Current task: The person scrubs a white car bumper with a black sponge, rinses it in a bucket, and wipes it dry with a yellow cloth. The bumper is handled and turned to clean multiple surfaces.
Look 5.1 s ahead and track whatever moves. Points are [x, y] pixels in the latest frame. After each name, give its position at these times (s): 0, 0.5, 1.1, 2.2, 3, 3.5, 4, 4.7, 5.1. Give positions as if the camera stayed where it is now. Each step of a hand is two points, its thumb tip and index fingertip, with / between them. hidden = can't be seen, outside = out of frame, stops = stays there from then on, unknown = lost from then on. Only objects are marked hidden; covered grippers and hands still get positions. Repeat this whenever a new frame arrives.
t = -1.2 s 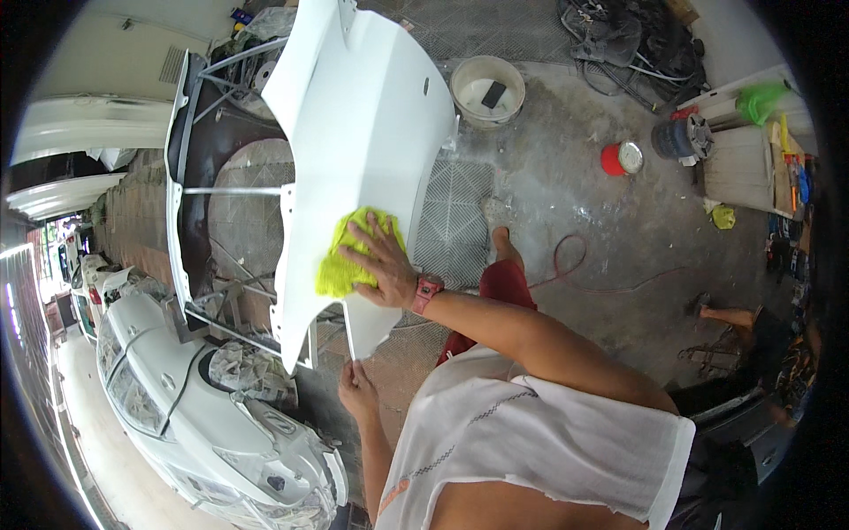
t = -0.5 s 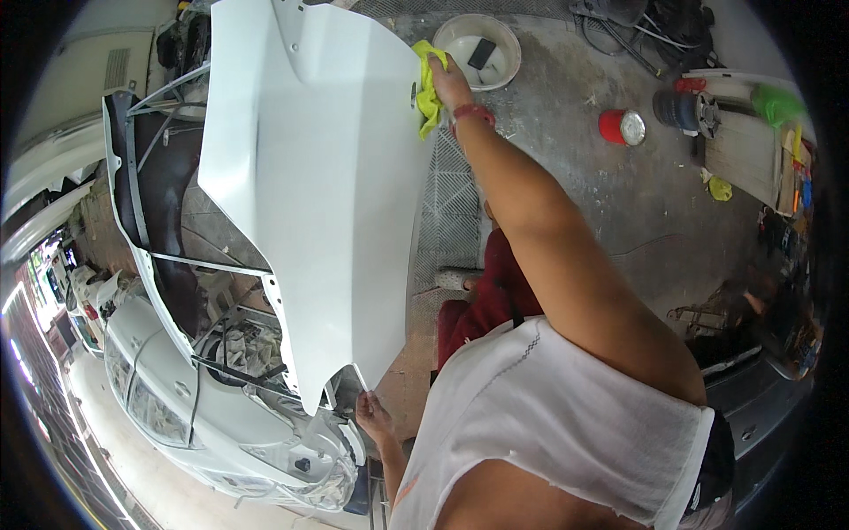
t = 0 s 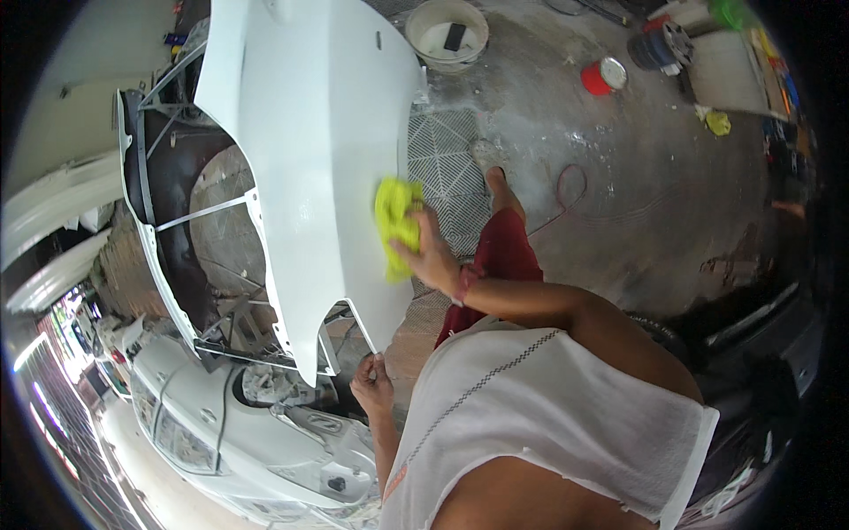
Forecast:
yellow microfiber cloth: [397, 227] [405, 265] [403, 59] [432, 102] [419, 108] [419, 192] [421, 274] [304, 302] [273, 392]
left hand: [378, 356]/[377, 357] [374, 358]/[373, 360] [380, 397]/[384, 403] [375, 434]/[379, 438] [381, 381]/[387, 379] [406, 402]/[402, 396] [430, 407]/[430, 402] [440, 383]/[446, 379] [448, 377]/[454, 376]
right hand: [393, 245]/[408, 211] [405, 287]/[414, 251] [397, 64]/[405, 52] [434, 86]/[432, 99] [415, 96]/[407, 104] [414, 187]/[404, 186] [419, 270]/[419, 257] [319, 323]/[297, 299] [289, 392]/[255, 377]

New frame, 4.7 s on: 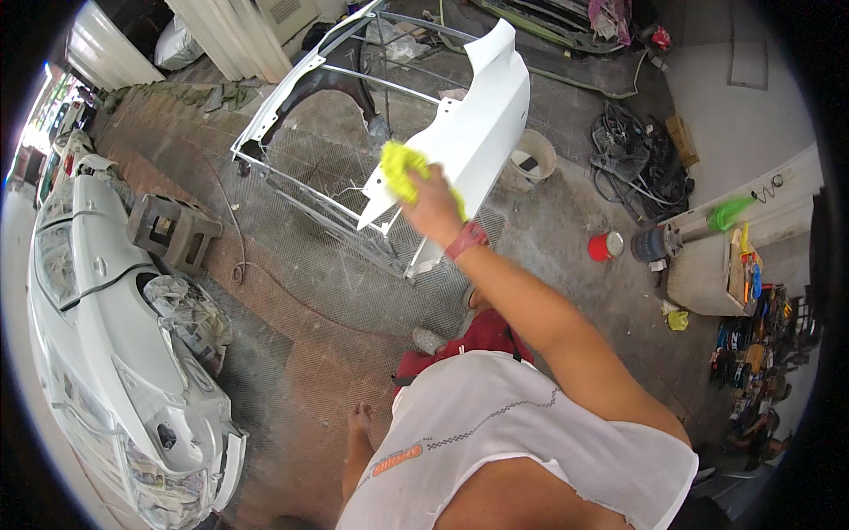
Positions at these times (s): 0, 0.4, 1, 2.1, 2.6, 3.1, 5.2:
yellow microfiber cloth: [410, 175] [338, 192] [514, 273] [267, 99] [319, 74] [279, 138] [541, 207]
left hand: [361, 399]/[367, 400] [372, 398]/[378, 401] [387, 381]/[388, 382] [258, 94]/[240, 75] [318, 73]/[317, 73] [266, 141]/[266, 139] [548, 202]/[540, 197]
right hand: [400, 200]/[407, 171] [353, 204]/[350, 163] [519, 267]/[521, 251] [595, 245]/[594, 240] [512, 354]/[521, 349] [503, 400]/[505, 394] [511, 416]/[509, 422]

